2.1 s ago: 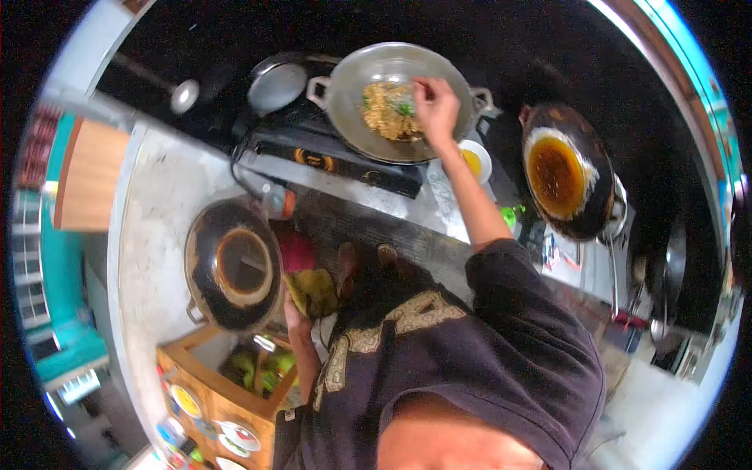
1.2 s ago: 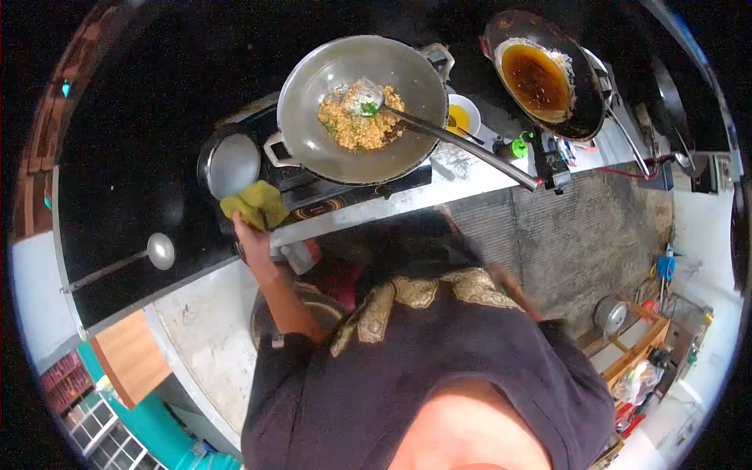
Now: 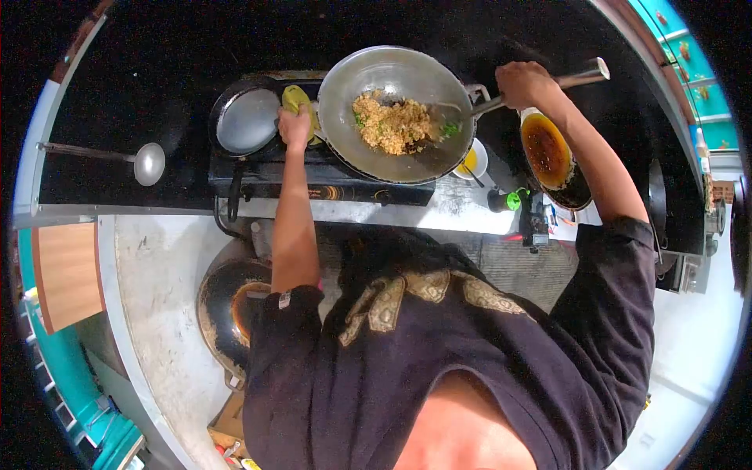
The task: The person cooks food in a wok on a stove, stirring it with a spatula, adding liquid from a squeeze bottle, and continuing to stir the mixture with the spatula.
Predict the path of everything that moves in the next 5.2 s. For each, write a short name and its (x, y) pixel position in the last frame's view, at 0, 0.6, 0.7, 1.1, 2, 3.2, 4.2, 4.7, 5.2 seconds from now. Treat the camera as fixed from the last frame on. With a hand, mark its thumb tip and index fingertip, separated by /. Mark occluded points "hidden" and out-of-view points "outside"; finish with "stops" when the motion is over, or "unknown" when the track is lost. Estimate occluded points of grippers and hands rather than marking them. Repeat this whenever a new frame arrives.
long-handled metal spatula: (511, 99) (483, 119) (495, 112) (510, 92) (502, 107) (470, 170) (504, 98) (481, 74) (471, 68)
right hand: (505, 94)/(509, 89) (485, 127)/(479, 116) (498, 117)/(482, 102) (508, 89)/(510, 85) (501, 114)/(502, 109) (468, 174)/(471, 178) (479, 100)/(479, 95) (478, 77)/(481, 80) (466, 76)/(467, 68)

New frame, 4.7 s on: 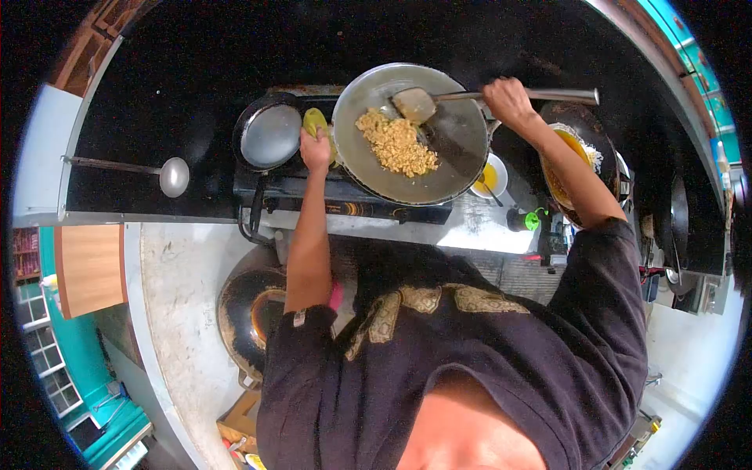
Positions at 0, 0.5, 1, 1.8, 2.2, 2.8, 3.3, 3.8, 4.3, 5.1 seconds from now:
long-handled metal spatula: (491, 95) (480, 89) (481, 156) (473, 180) (486, 181) (493, 149) (476, 124) (521, 120) (484, 159) (488, 165)
right hand: (490, 98)/(494, 100) (477, 97)/(478, 88) (468, 154)/(470, 148) (465, 177)/(466, 173) (476, 185)/(478, 181) (479, 146)/(482, 148) (472, 127)/(470, 124) (513, 124)/(515, 121) (475, 160)/(473, 150) (487, 167)/(488, 161)

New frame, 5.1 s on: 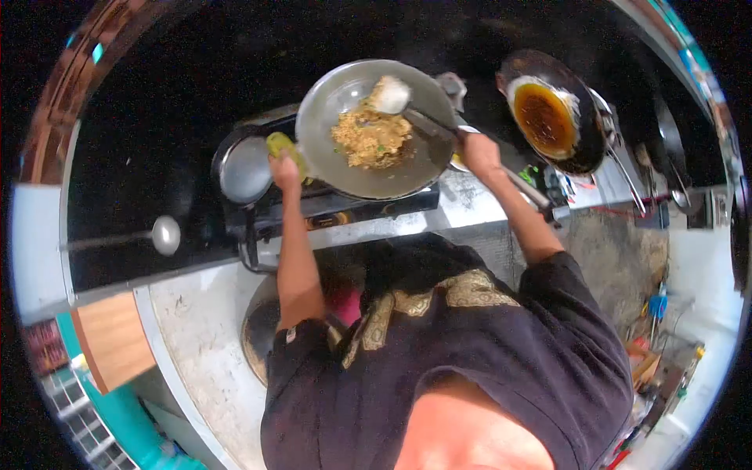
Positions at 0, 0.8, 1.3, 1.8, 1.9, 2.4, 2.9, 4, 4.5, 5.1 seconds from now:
long-handled metal spatula: (461, 139) (440, 158) stops
dark squeeze bottle with green cap: (528, 177) (528, 177) (516, 186) (507, 150) (484, 117) (370, 93) (376, 74) (397, 92) (422, 110) (521, 201)
right hand: (459, 142)/(459, 135) (531, 209)/(512, 205) (520, 182)/(515, 179) (521, 142)/(512, 135) (495, 103)/(489, 99) (354, 95)/(371, 71) (358, 73)/(379, 49) (406, 69)/(393, 71) (437, 99)/(415, 93) (530, 195)/(524, 190)

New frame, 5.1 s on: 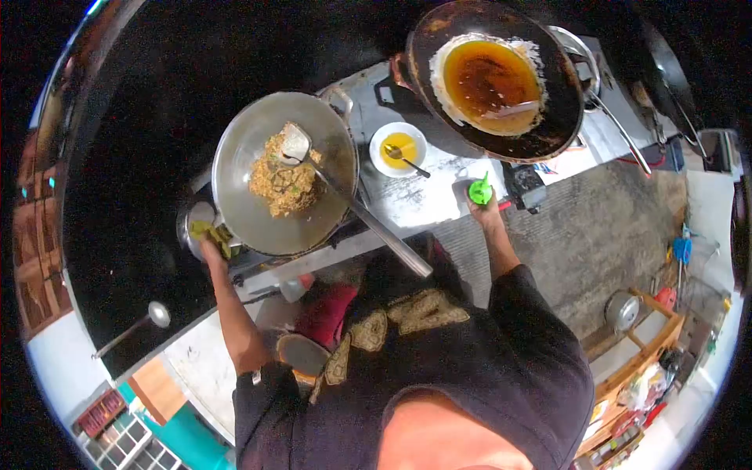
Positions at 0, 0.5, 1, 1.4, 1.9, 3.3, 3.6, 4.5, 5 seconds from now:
long-handled metal spatula: (353, 204) (353, 204) (359, 172) (276, 126) (353, 175) (347, 183) (344, 173) (301, 96) (274, 91)
yellow-green cloth: (213, 237) (211, 236) (211, 230) (208, 224) (209, 222) (209, 236) (209, 232) (211, 226) (211, 226)
dark squeeze bottle with green cap: (479, 194) (476, 174) stops
left hand: (203, 230)/(211, 223) (196, 235)/(206, 227) (212, 230)/(206, 225) (208, 229)/(202, 228) (208, 227)/(206, 220) (209, 240)/(203, 236) (208, 237)/(202, 235) (211, 232)/(203, 229) (209, 232)/(206, 227)
right hand: (490, 184)/(480, 181) (463, 193)/(452, 194) (362, 192)/(354, 170) (259, 146)/(262, 136) (344, 195)/(339, 180) (331, 200)/(327, 194) (323, 202)/(322, 196) (281, 112)/(288, 107) (256, 104)/(261, 96)

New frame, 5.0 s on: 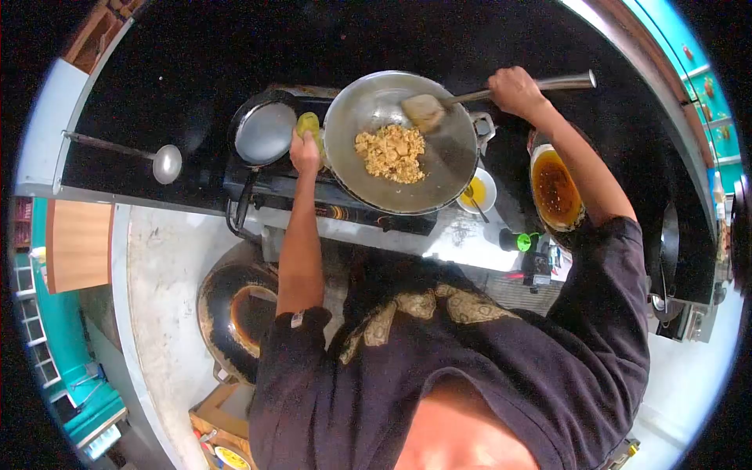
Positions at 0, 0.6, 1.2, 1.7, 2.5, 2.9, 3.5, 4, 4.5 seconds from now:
long-handled metal spatula: (496, 93) (481, 133) (483, 160) (467, 164) (461, 202) (471, 198) (465, 180) (488, 156) (467, 116)
right hand: (493, 90)/(499, 90) (479, 141)/(476, 131) (474, 166)/(475, 160) (454, 165)/(453, 158) (449, 206)/(449, 202) (458, 194)/(458, 193) (446, 171)/(453, 169) (493, 163)/(490, 151) (461, 117)/(461, 114)

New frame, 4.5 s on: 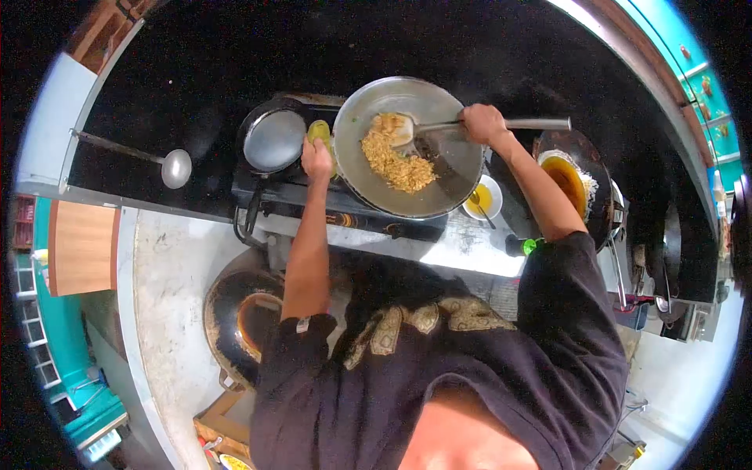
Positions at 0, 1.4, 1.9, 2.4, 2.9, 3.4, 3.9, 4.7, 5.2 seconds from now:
long-handled metal spatula: (476, 123) (506, 103) (473, 171) (479, 161) (481, 177) (480, 157) (486, 173) (482, 186) (476, 190)
right hand: (470, 124)/(470, 122) (499, 108)/(500, 101) (463, 171)/(467, 165) (482, 170)/(475, 155) (481, 171)/(479, 166) (475, 164)/(478, 166) (478, 169)/(474, 162) (473, 184)/(470, 178) (463, 189)/(461, 181)

